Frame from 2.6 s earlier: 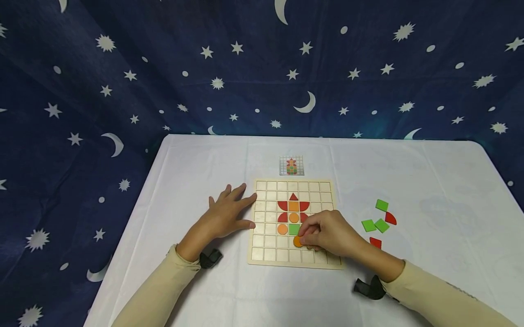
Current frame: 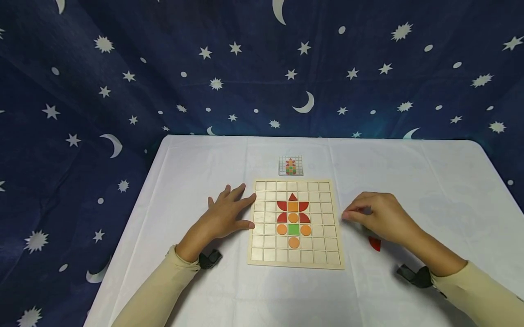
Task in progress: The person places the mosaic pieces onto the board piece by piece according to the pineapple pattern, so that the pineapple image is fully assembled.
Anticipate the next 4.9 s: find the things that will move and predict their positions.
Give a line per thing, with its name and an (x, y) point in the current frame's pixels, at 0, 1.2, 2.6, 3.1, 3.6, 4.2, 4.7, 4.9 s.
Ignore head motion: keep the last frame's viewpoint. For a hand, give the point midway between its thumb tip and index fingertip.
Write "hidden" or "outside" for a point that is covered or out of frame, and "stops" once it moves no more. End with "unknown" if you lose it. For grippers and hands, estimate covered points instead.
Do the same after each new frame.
green square tile: hidden (381, 204) (348, 209) (321, 230) (310, 242) stops
right hand: (346, 218) (386, 208) (353, 209) (328, 231) (315, 244) stops

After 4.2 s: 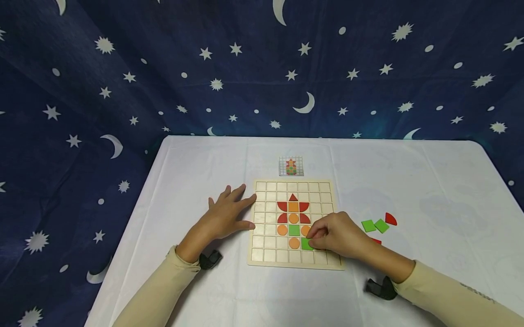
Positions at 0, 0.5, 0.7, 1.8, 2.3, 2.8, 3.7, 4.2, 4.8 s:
green square tile: (368, 225) (368, 225) (368, 225) (368, 225) (368, 225) (368, 225) (349, 220) (306, 229) (283, 238)
right hand: (312, 246) (311, 246) (312, 246) (332, 234) (364, 223) (370, 230) (351, 222) (308, 228) (286, 237)

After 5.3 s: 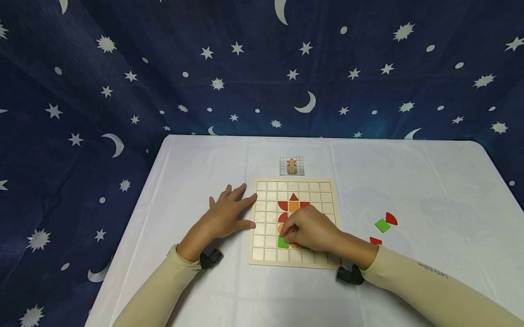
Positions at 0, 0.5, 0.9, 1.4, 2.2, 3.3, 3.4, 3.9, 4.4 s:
green square tile: (382, 225) (382, 225) (382, 225) (382, 225) hidden (382, 226) (382, 226) (382, 224) (342, 233)
right hand: (287, 241) (287, 241) (287, 244) (287, 243) (349, 219) (385, 229) (384, 230) (384, 230) (346, 232)

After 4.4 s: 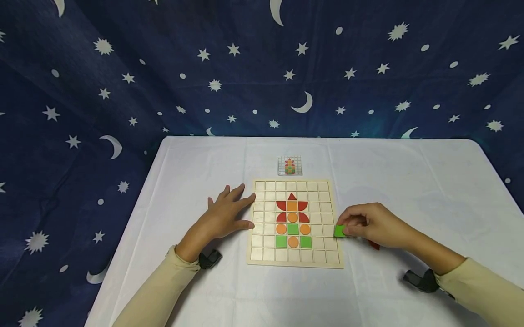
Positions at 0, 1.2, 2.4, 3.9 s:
green square tile: (340, 232) (292, 250) (293, 256) (294, 255)
right hand: (344, 231) (296, 251) (297, 256) (392, 225)

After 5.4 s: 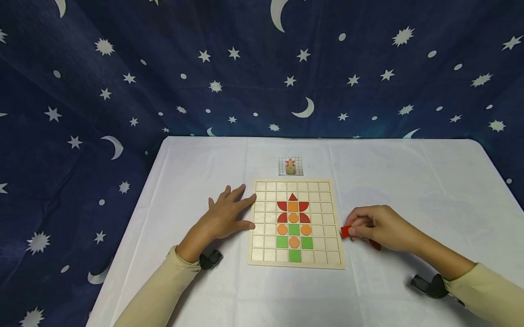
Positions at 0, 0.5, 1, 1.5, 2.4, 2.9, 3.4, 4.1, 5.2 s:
red quarter-circle tile: (346, 232) (322, 248) (309, 256) (307, 256) (307, 256) (307, 256) (307, 256) (307, 256) hidden
red quarter-circle tile: (376, 245) (376, 245) (376, 245) (376, 245) (376, 245) (378, 242) (347, 238) (287, 248) (282, 255)
right hand: (349, 233) (328, 248) (315, 259) (312, 260) (366, 249) (379, 249) (347, 241) (291, 249) (285, 256)

